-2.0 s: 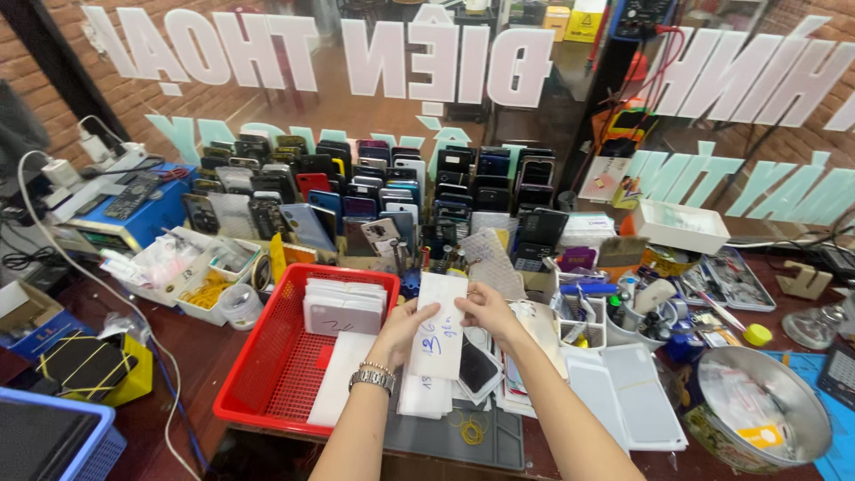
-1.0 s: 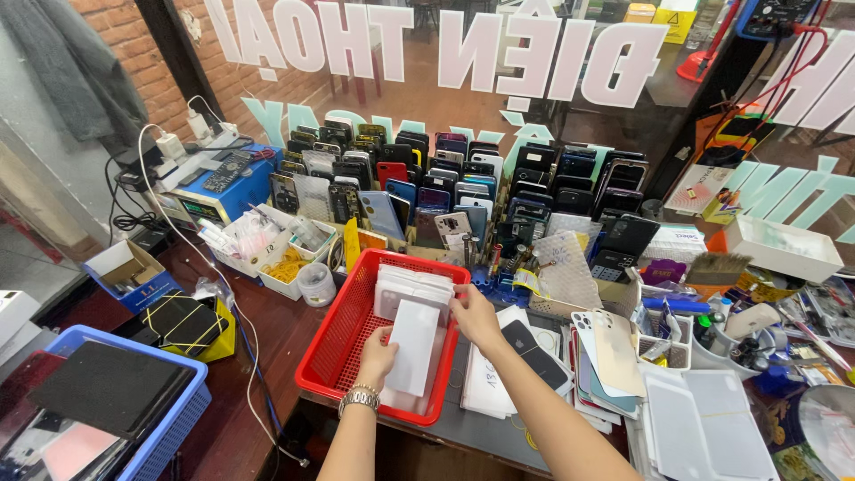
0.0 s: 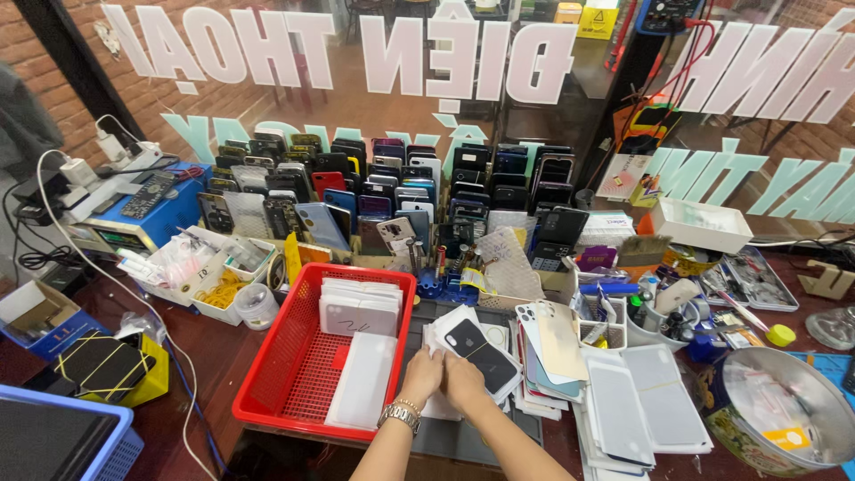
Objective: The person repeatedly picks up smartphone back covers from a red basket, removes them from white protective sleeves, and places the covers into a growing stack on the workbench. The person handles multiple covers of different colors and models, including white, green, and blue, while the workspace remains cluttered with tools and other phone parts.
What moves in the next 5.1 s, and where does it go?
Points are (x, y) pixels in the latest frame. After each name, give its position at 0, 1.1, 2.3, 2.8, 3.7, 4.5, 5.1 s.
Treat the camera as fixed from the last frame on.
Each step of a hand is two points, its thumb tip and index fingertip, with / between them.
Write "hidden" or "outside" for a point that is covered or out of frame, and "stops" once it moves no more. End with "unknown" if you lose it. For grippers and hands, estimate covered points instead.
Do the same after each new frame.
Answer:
white protective sleeve with handwritten numbers: (438, 381) (496, 351) (508, 347) (539, 374) (523, 362) (499, 359) (477, 338)
cream gold phone back cover: (557, 341) (557, 341) (557, 341) (552, 333) (560, 272) (522, 281) (472, 337)
left hand: (439, 348)/(426, 344) (488, 324)/(493, 325) (475, 305)/(496, 319) (520, 341)/(529, 346) (521, 346)/(521, 343) (495, 328)/(501, 333) (470, 302)/(476, 308)
right hand: (444, 376)/(448, 366) (530, 354)/(548, 327) (507, 342)/(498, 329) (556, 355)/(569, 337) (575, 285)/(580, 278) (538, 290)/(542, 279) (492, 286)/(485, 279)

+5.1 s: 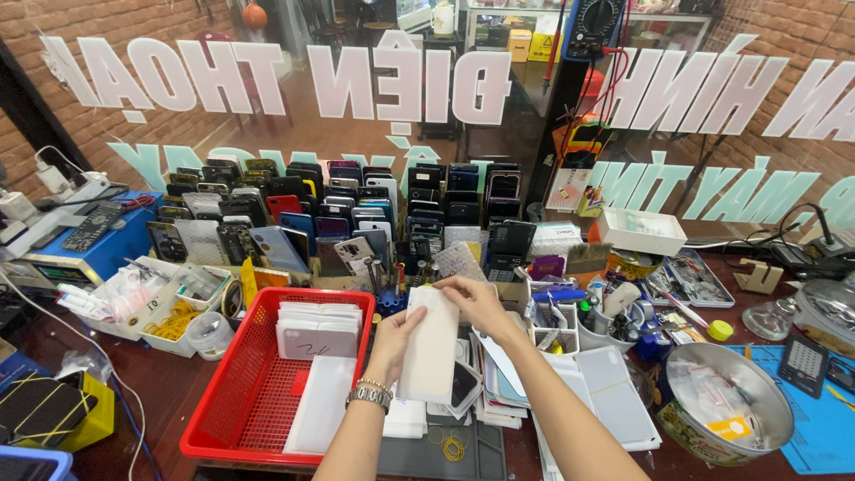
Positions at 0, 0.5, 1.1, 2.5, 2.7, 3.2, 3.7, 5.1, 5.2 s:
white protective sleeve with handwritten numbers: (429, 345) (331, 345) (331, 397) (322, 401) stops
cream gold phone back cover: (429, 345) (332, 345) hidden hidden hidden hidden hidden hidden hidden
white protective sleeve with blue writing: (406, 417) (406, 417) (406, 417) (438, 356) (468, 332) (457, 360) (459, 367) (429, 361) (429, 360)
white phone back cover: (505, 366) (505, 366) (505, 366) (505, 366) (505, 366) (496, 344) (509, 337) (466, 277) (464, 279)
left hand: (424, 310)/(431, 315) (328, 341)/(326, 327) (330, 381)/(298, 364) (417, 348)/(396, 332) (450, 341)/(422, 324) (444, 336)/(447, 334) (449, 345)/(451, 346) (440, 352)/(442, 354) (439, 351)/(441, 352)
right hand: (444, 293)/(437, 286) (367, 325)/(382, 293) (392, 323)/(398, 306) (464, 342)/(461, 339) (462, 342)/(463, 325) (488, 356)/(511, 334) (509, 331)/(514, 333) (485, 270)/(486, 254) (481, 272)/(483, 255)

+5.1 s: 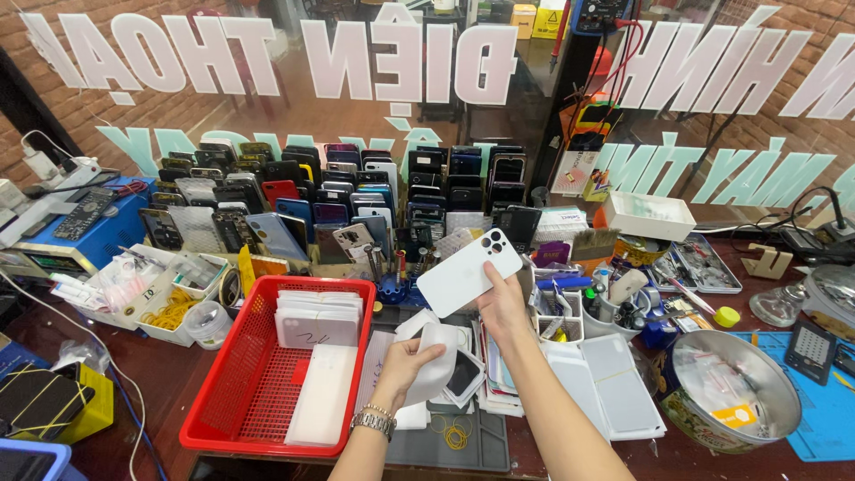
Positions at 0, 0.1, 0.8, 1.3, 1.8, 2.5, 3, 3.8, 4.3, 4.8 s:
white protective sleeve with blue writing: (432, 362) (432, 361) (426, 379) (426, 385) (425, 395) (421, 409) (426, 407) (422, 393) (424, 378) (423, 372)
white phone back cover: (469, 273) (467, 275) (450, 291) (453, 289) (452, 295) (447, 307) (444, 314) (428, 346) (427, 347) (425, 367)
left hand: (442, 349)/(443, 350) (441, 348)/(443, 348) (424, 342)/(435, 351) (421, 339)/(435, 347) (420, 334)/(436, 343) (437, 352)/(444, 358) (436, 344)/(445, 353) (429, 327)/(437, 335) stops
right hand: (488, 265)/(489, 249) (485, 267)/(486, 250) (460, 275)/(463, 257) (463, 274)/(472, 256) (457, 277)/(463, 256) (453, 288)/(456, 267) (448, 295)/(451, 276) (440, 308)/(430, 295) (438, 304)/(432, 298) (434, 320)/(429, 315)

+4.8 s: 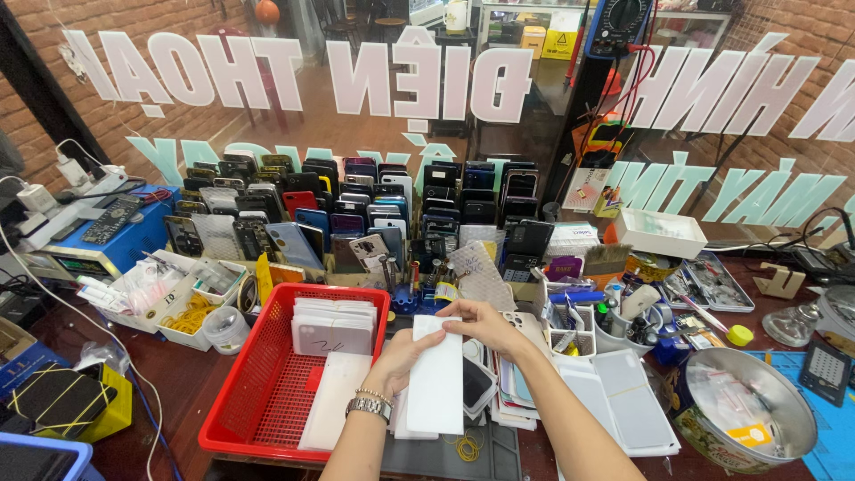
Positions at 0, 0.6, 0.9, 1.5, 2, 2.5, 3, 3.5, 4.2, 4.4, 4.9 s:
white protective sleeve with blue writing: (436, 374) (340, 333) (345, 381) (329, 401) stops
white phone back cover: (436, 371) (341, 333) hidden hidden hidden hidden hidden hidden hidden hidden hidden
white protective sleeve with black writing: hidden (375, 376) (375, 376) (375, 376) (388, 382) (403, 376) (402, 377) (396, 370) (447, 326) (453, 340) (487, 369)
left hand: (443, 333)/(448, 336) (338, 329)/(333, 320) (336, 375)/(326, 360) (365, 337)/(363, 328) (379, 340)/(381, 336) (391, 347)/(392, 344) (395, 349)/(396, 341) (377, 339)/(384, 338) (429, 319)/(434, 316) (442, 329)/(443, 328) (482, 349)/(480, 359)
right hand: (446, 324)/(441, 319) (377, 320)/(380, 305) (388, 319)/(389, 310) (379, 426)/(386, 374) (400, 398)/(392, 393) (389, 415)/(390, 397) (383, 423)/(393, 402) (405, 378)/(407, 379) (469, 338)/(466, 330) (478, 349)/(482, 342) (508, 357)/(527, 350)

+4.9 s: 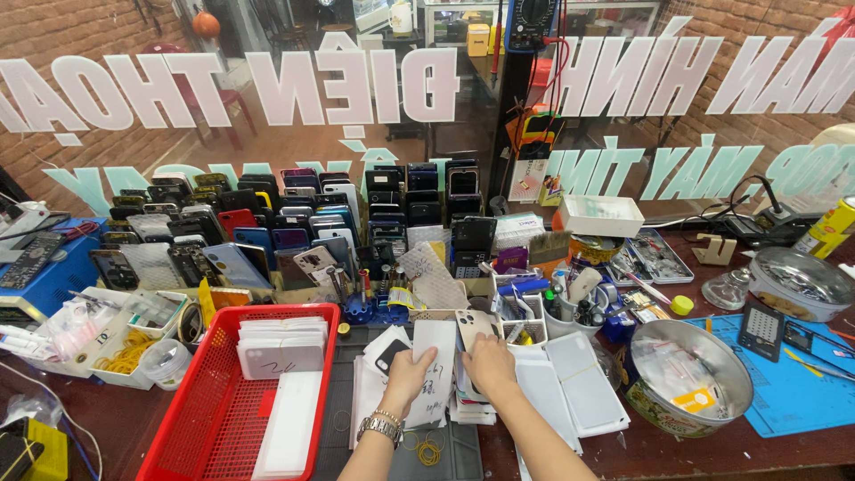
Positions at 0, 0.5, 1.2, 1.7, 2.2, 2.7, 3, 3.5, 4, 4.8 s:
white protective sleeve with black writing: (429, 373) (442, 351) (434, 365) (434, 367) (429, 369) (431, 359) (432, 359) (421, 349) (314, 325) (272, 377)
beige gold phone back cover: (476, 335) (486, 312) (500, 276) (467, 282) (465, 290) (441, 308) (439, 317) (423, 349) hidden hidden
left hand: (435, 351)/(435, 361) (436, 328)/(450, 331) (441, 348)/(443, 352) (445, 358)/(447, 356) (435, 350)/(439, 360) (443, 364)/(446, 359) (444, 366)/(447, 362) (433, 355)/(437, 351) (321, 346)/(292, 320) (271, 392)/(265, 382)
right hand: (463, 355)/(481, 345) (467, 353)/(466, 344) (510, 283)/(515, 276) (481, 289)/(484, 277) (476, 290)/(474, 276) (448, 304)/(447, 290) (452, 295)/(457, 266) (426, 313)/(425, 294) (331, 324)/(327, 310) (346, 334)/(345, 324)

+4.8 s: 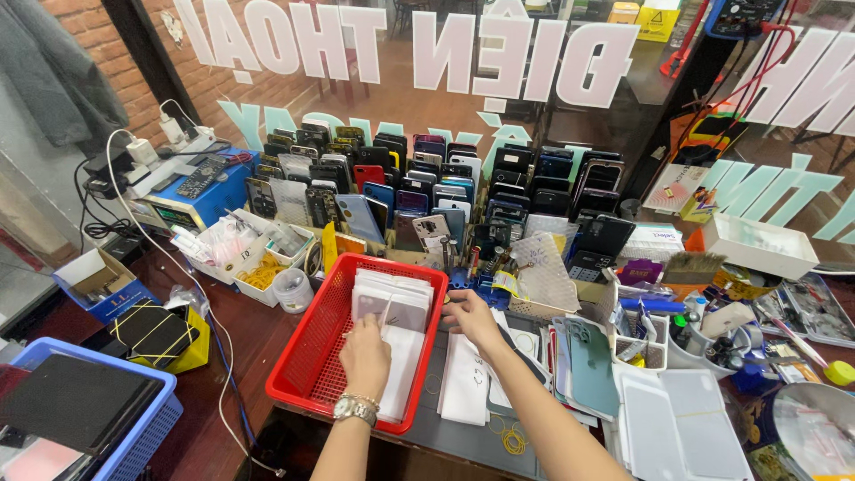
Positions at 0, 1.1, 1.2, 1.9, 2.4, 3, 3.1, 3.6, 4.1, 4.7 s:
white protective sleeve with black writing: (385, 327) (384, 372) stops
white protective sleeve: (466, 379) (468, 375) (471, 357) (529, 333) (549, 384) (543, 381) (549, 384) (558, 380) (551, 386) (544, 392)
dark green phone back cover: (590, 366) (590, 366) (590, 366) (590, 366) (594, 364) (593, 365) (592, 364) (597, 294) (578, 298) (558, 304)
left hand: (376, 339)/(372, 329) (450, 344)/(445, 340) (437, 345)/(454, 347) (483, 325)/(436, 311) (532, 351)/(530, 352) (535, 358)/(531, 357) (536, 358)/(537, 356) (538, 357)/(536, 354) (522, 341)/(529, 346) (520, 333)/(527, 342)
right hand: (451, 306)/(450, 296) (467, 382)/(464, 368) (472, 361)/(468, 351) (546, 343)/(542, 346) (570, 361)/(604, 363) (579, 366)/(610, 354) (589, 357)/(605, 347) (596, 306)/(602, 297) (580, 308)/(588, 301) (563, 311)/(570, 302)

